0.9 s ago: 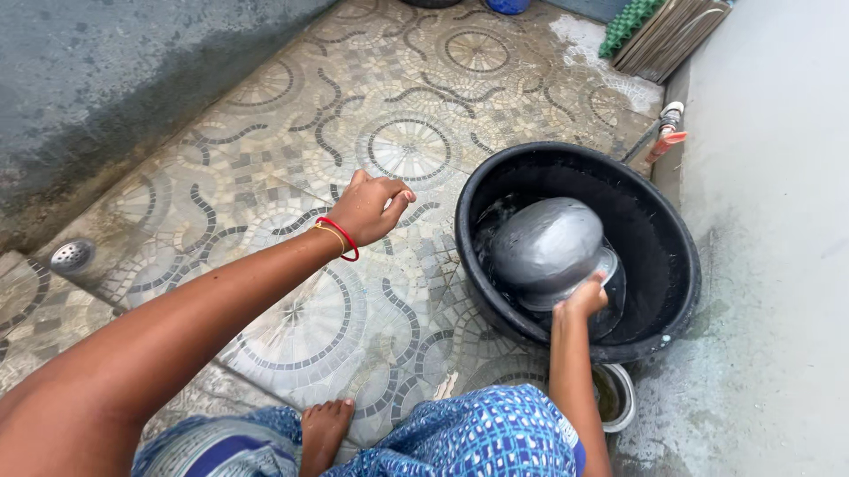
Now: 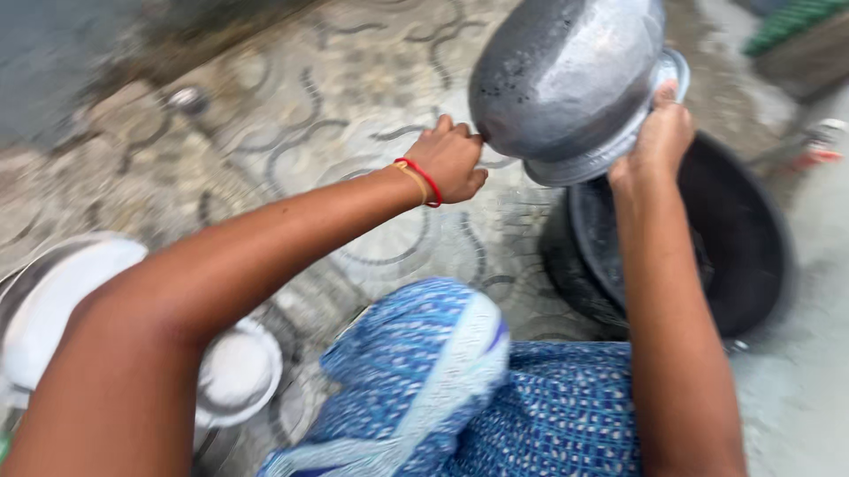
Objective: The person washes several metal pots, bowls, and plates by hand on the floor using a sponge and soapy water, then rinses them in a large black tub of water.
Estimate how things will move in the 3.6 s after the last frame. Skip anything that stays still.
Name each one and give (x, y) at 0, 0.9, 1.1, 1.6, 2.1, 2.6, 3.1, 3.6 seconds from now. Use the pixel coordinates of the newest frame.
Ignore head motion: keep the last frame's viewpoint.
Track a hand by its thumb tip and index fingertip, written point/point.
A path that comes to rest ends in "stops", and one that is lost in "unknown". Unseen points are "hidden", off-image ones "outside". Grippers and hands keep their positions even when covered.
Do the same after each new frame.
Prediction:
large round aluminium pot: (576, 82) (280, 181) (241, 143) (282, 167) (261, 79) (407, 9) (693, 148) (688, 199)
small aluminium bowl: (236, 371) (236, 371) (236, 371) (269, 363) (306, 242) (602, 86) (752, 238) (668, 297)
left hand: (478, 176)/(475, 152) (314, 208)/(301, 210) (288, 186)/(282, 182) (300, 227)/(295, 219) (311, 146)/(302, 144) (428, 104)/(433, 96) (669, 219)/(674, 210) (681, 247)/(678, 243)
right hand: (675, 79)/(647, 77) (315, 143)/(298, 107) (313, 230)/(333, 242) (300, 356)/(314, 328) (346, 216)/(341, 193) (601, 75)/(598, 35) (779, 267)/(812, 241) (707, 318)/(716, 314)

